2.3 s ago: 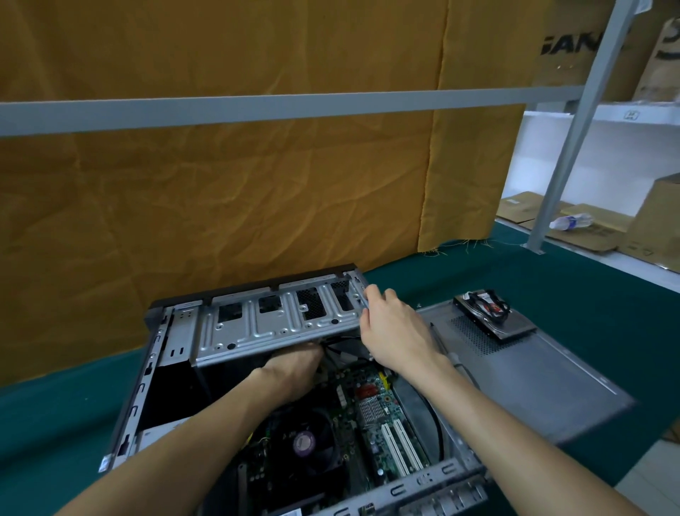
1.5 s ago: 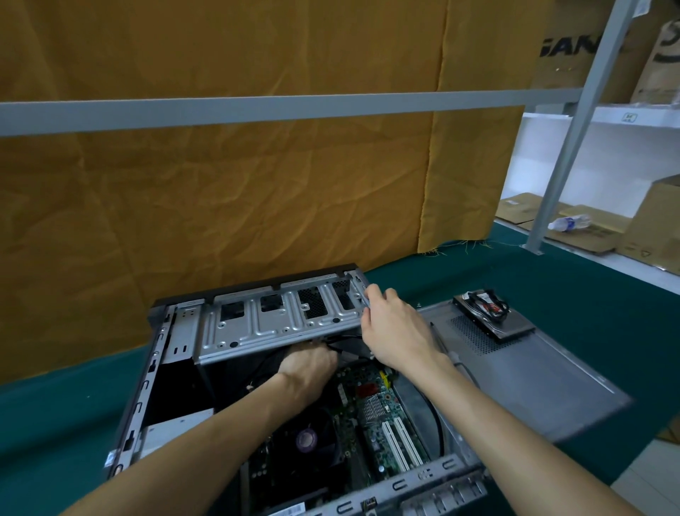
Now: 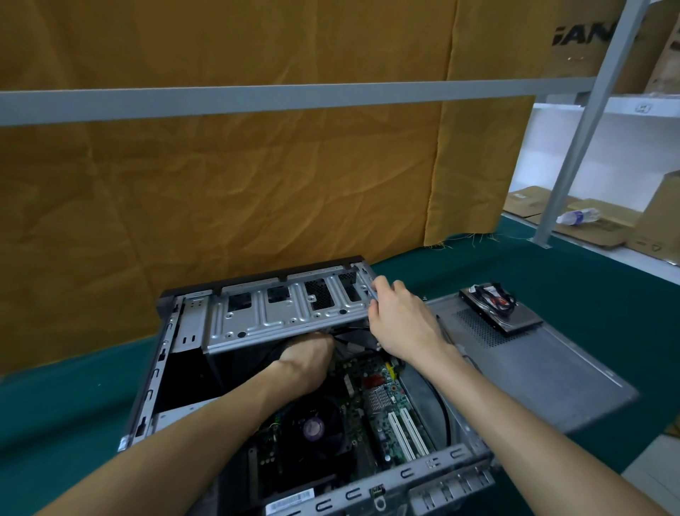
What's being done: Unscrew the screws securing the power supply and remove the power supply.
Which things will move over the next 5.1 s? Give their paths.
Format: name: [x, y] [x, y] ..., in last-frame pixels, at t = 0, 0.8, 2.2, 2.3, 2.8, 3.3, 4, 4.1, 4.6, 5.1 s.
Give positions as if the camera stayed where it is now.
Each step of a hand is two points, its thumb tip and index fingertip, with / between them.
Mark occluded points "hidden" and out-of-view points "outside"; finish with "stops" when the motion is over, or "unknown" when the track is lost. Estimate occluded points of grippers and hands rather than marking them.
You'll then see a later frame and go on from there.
yellow and black power cable bundle: hidden [278, 323] [249, 311] stops
left hand: [317, 357]/[323, 352] [288, 326]/[285, 322] [253, 311]/[248, 308] [252, 312]/[249, 309] stops
right hand: [373, 297]/[376, 289] [372, 299]/[371, 287] [306, 368]/[302, 357] [310, 368]/[309, 359] [317, 368]/[318, 367] [314, 365]/[313, 357] [318, 367]/[319, 367] [315, 366]/[316, 362] [318, 368]/[318, 368] [312, 367]/[313, 364]

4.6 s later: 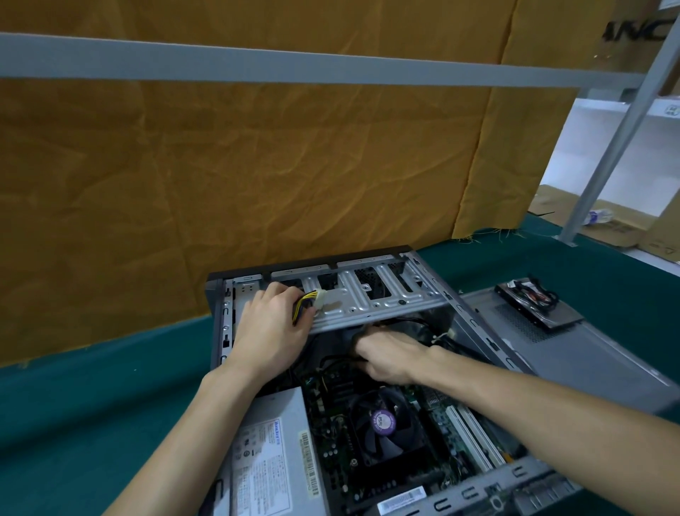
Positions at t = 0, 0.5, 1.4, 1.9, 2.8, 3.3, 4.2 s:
grey power supply unit: [273, 453] [273, 453] [273, 453] [280, 508] outside outside [283, 499]
yellow and black power cable bundle: [305, 299] [305, 298] [294, 307] [277, 308] stops
left hand: [312, 303]/[304, 300] [312, 303]/[304, 300] [302, 322]/[304, 314] [226, 433]/[234, 378] outside/[252, 491] outside/[251, 494] outside/[233, 476]
right hand: [369, 358]/[367, 359] [363, 358]/[361, 354] [328, 341]/[336, 346] [249, 389]/[268, 411] [256, 381]/[281, 431] [259, 382]/[282, 438] [254, 379]/[282, 426]

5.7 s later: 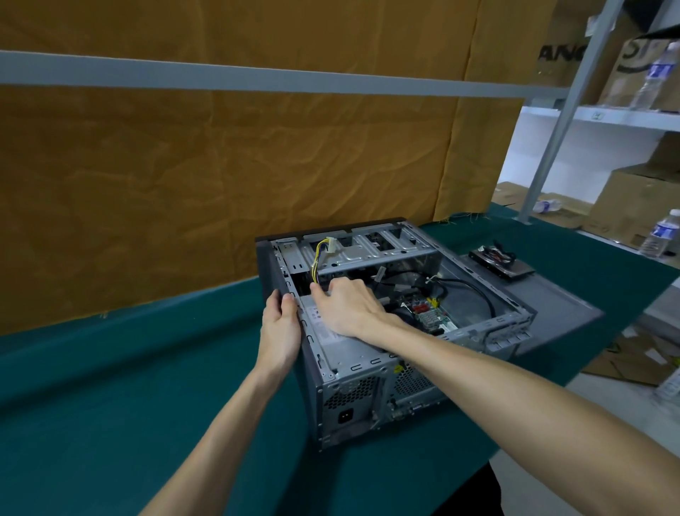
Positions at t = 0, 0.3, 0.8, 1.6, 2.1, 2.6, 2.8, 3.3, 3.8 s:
grey power supply unit: [340, 349] [342, 343] [339, 333] [342, 326] [339, 329] [336, 331] [337, 331] stops
right hand: [316, 281]/[335, 311] [319, 279]/[332, 306] [316, 278]/[329, 303] [331, 270]/[334, 296] [316, 274]/[325, 297] [310, 273]/[325, 297] [312, 274]/[328, 301] [315, 271]/[331, 298] [318, 271]/[334, 298]

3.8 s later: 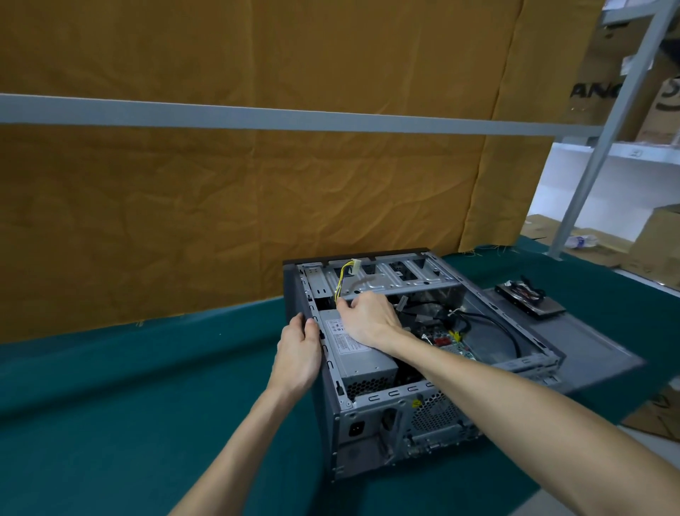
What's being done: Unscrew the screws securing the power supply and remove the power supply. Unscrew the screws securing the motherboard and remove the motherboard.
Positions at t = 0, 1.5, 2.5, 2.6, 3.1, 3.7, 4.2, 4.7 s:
grey power supply unit: [359, 354] [391, 333] [493, 268] [508, 254] [542, 237] [509, 284] [502, 293] [496, 297]
yellow and black power cable bundle: [342, 272] [324, 282] [503, 214] [513, 208] [546, 214] [532, 286] [533, 306] [546, 306]
white-handled screwdriver: hidden hidden [529, 330] [529, 330] [529, 330] [529, 330] [529, 330] [560, 344]
left hand: [309, 318]/[309, 315] [324, 294]/[334, 295] [524, 248]/[456, 213] [528, 243]/[467, 202] [559, 249]/[533, 190] [523, 296]/[501, 249] [522, 303]/[501, 258] [518, 291]/[490, 258]
right hand: [341, 297]/[356, 325] [373, 285]/[385, 284] [517, 230]/[529, 203] [522, 229]/[530, 185] [553, 223]/[552, 231] [523, 319]/[528, 319] [551, 343]/[545, 325] [553, 348]/[556, 345]

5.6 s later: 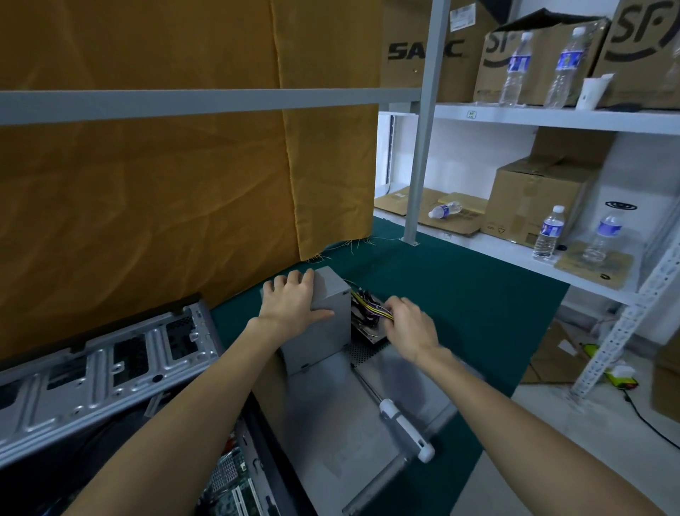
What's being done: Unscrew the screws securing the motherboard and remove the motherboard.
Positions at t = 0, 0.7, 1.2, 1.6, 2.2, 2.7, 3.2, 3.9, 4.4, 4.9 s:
open desktop computer case: [122, 426] [122, 426] [122, 426] [122, 426] [141, 505] outside outside outside outside outside
yellow and black power cable bundle: [371, 306] [386, 326] stops
white-handled screwdriver: [394, 414] [384, 404] [361, 333] [345, 322] [251, 372] [256, 380] [217, 399] [199, 447] [147, 430] [109, 452]
left hand: [335, 311]/[308, 269] [309, 319]/[304, 284] [299, 316]/[301, 285] [240, 332]/[248, 309] [9, 466]/[113, 375] [26, 464]/[126, 380] outside/[56, 434] [82, 503]/[111, 447] [141, 504]/outside outside
right hand: [387, 316]/[386, 308] [371, 403]/[389, 392] [341, 304]/[362, 303] [313, 308]/[333, 305] [244, 401]/[243, 400] [252, 407]/[256, 400] [195, 418]/[209, 405] [154, 493]/[181, 446] [100, 435]/[134, 397] [60, 473]/[81, 439]

